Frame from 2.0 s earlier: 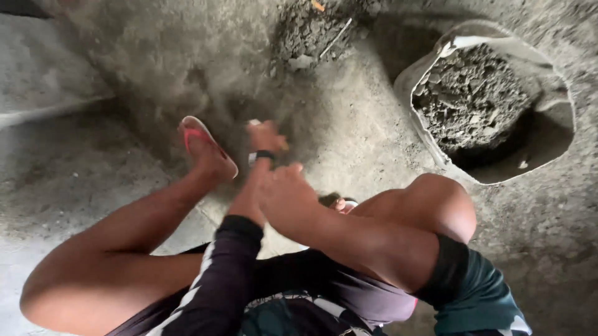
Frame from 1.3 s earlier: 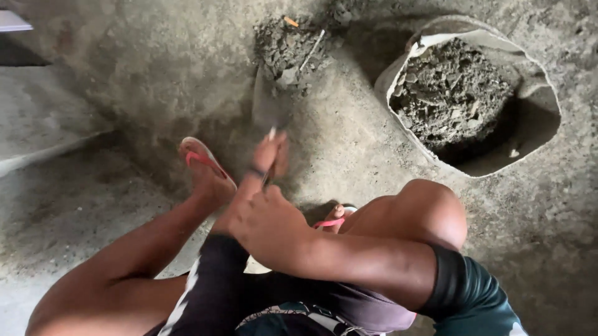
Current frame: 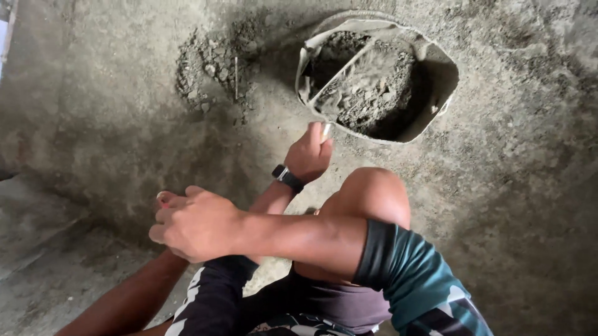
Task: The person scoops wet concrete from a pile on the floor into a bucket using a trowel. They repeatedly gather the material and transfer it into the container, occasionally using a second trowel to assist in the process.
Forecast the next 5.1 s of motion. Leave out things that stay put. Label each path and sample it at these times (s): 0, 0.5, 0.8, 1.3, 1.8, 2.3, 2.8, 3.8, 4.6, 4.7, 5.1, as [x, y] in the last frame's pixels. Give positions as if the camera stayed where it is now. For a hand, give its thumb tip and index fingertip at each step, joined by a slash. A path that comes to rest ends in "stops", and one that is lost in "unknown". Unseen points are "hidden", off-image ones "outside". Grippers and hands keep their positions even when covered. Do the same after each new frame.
trowel with wooden handle: [348, 91] [259, 96] [268, 49] [235, 82] [278, 23] [254, 25] [245, 23] [231, 116] [225, 162] [215, 154] [200, 162]
left hand: [332, 139]/[323, 126] [264, 145]/[255, 137] [274, 94]/[260, 81] [239, 118]/[236, 110] [272, 31]/[272, 36] [244, 60]/[246, 54] [253, 48]/[255, 45] [218, 150]/[217, 148] [206, 177]/[210, 169] [194, 173]/[199, 166] [178, 186]/[171, 178]
right hand: [164, 235]/[182, 237] [156, 242]/[168, 246] [141, 244]/[150, 246] [148, 244]/[149, 242] [129, 225]/[117, 224] [122, 227]/[120, 228] [117, 231]/[111, 234] [131, 242]/[141, 244] [152, 249]/[155, 249] stops

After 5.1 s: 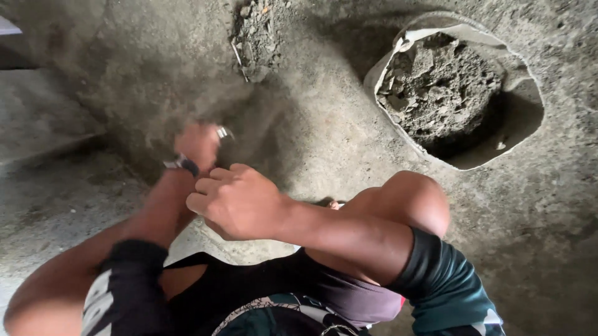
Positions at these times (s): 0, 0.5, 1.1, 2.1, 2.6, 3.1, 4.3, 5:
trowel with wooden handle: [241, 121] [259, 75] [261, 47] [443, 124] [200, 49] [241, 79] [231, 44] [237, 22]
left hand: [212, 139]/[208, 129] [241, 105]/[232, 104] [239, 76]/[227, 66] [387, 129]/[388, 144] [224, 99]/[217, 94] [266, 126]/[261, 122] [248, 91]/[238, 75] [239, 68]/[232, 48]
right hand: [208, 207]/[209, 208] [210, 204]/[218, 208] [225, 200]/[234, 210] [257, 234]/[256, 225] [252, 226]/[260, 223] [250, 220]/[251, 214] [259, 216]/[256, 209] [251, 214]/[245, 205]

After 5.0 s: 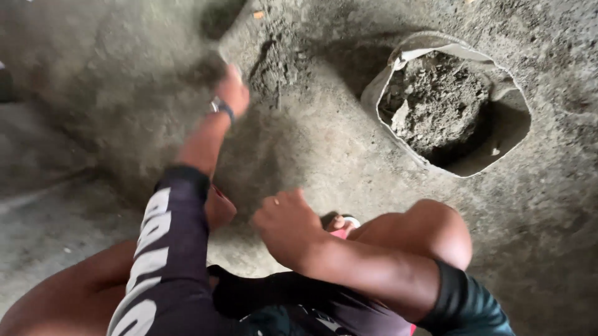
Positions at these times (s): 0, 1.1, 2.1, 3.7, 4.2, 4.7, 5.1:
trowel with wooden handle: [237, 42] outside [237, 9] [128, 79] [129, 81] [170, 9] [184, 39]
trowel with black and yellow handle: outside outside outside outside outside [306, 27] [296, 77]
left hand: [241, 86]/[232, 67] [214, 16]/[225, 4] [190, 31]/[203, 23] [107, 124]/[107, 123] [116, 124]/[117, 123] [166, 50]/[164, 47] [181, 74]/[180, 77]
right hand: [273, 230]/[264, 221] [99, 254]/[119, 236] [51, 299]/[68, 273] unknown

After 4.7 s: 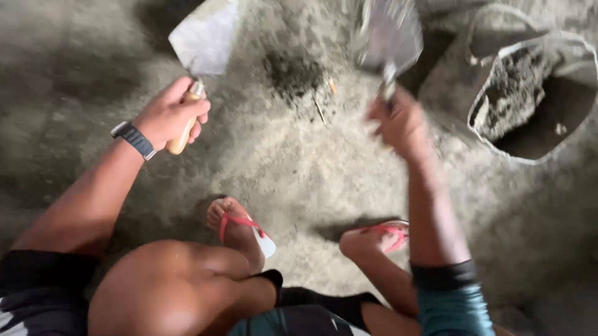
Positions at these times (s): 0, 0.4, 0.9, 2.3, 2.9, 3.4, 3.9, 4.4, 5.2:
trowel with wooden handle: [203, 49] [226, 83] [264, 111] [281, 120] [330, 138] outside [573, 134] [264, 57] [236, 101]
trowel with black and yellow handle: [390, 45] [361, 97] [346, 104] [320, 134] [368, 132] [381, 155] [383, 160] [388, 136] [372, 133]
left hand: [210, 106]/[203, 101] [233, 130]/[229, 132] [271, 152]/[267, 152] [293, 154]/[291, 153] [326, 174]/[321, 171] outside/[591, 245] [508, 171]/[516, 155] [270, 103]/[256, 97] [253, 159]/[233, 146]
right hand: [375, 96]/[375, 109] [337, 145]/[344, 149] [331, 145]/[333, 154] [300, 172]/[302, 180] [344, 161]/[336, 169] [363, 164]/[350, 169] [368, 171]/[356, 174] [370, 166]/[360, 166] [347, 176]/[356, 175]

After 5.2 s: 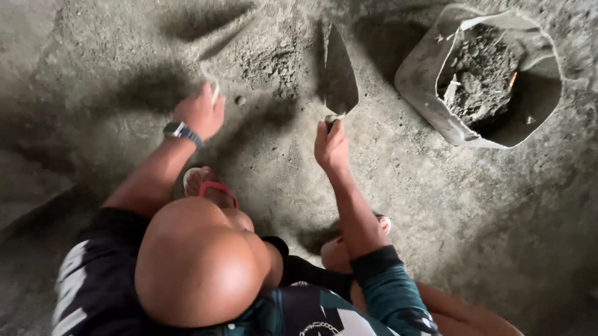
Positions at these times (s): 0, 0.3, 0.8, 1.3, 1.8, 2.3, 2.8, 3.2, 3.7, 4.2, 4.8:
trowel with wooden handle: [217, 47] [268, 97] [258, 106] [257, 99] [287, 109] [321, 84] [507, 83] [329, 33] [306, 113] [330, 113] [295, 140]
trowel with black and yellow handle: [339, 82] [324, 91] [321, 96] [324, 103] [317, 111] [366, 99] [367, 93] [403, 177] [405, 159] [414, 166] [413, 157]
left hand: [227, 108]/[210, 94] [253, 137]/[242, 131] [260, 156]/[247, 148] [252, 153]/[247, 156] [283, 139]/[286, 155] [308, 108]/[310, 130] [476, 131]/[450, 135] [335, 69]/[313, 75] [278, 142]/[270, 135] [302, 130]/[297, 121] [267, 168]/[256, 158]
right hand: [316, 132]/[324, 128] [303, 135]/[318, 136] [299, 141]/[311, 142] [302, 151]/[312, 154] [296, 154]/[308, 157] [333, 142]/[337, 149] [346, 159]/[350, 159] [410, 226]/[416, 223] [399, 205]/[410, 201] [404, 199]/[411, 209] [396, 199]/[409, 199]

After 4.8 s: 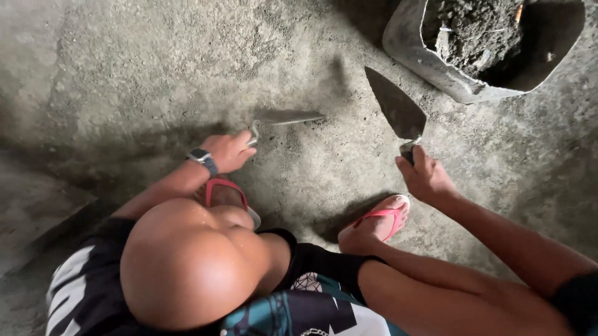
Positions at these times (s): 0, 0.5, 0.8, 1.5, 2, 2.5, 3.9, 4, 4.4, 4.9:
trowel with wooden handle: [278, 118] [294, 125] [345, 181] [464, 18] [353, 104] [349, 85] [510, 60] [501, 86] [475, 117] [470, 125]
trowel with black and yellow handle: [403, 112] [432, 94] [478, 94] outside outside [572, 114] [560, 126] [566, 125] [566, 123] [536, 130]
left hand: [254, 150]/[242, 142] [272, 144]/[266, 146] [323, 179]/[306, 182] [433, 67]/[443, 50] [314, 132]/[318, 123] [319, 144]/[311, 147] [440, 110]/[447, 92] [435, 128]/[442, 115] [422, 142]/[427, 130] [418, 150]/[420, 143]
right hand: [391, 160]/[406, 160] [434, 160]/[448, 161] [465, 149]/[479, 161] outside outside [547, 178]/[521, 171] [520, 183]/[513, 176] [523, 183]/[516, 176] [520, 188]/[512, 179] [502, 191]/[496, 186]

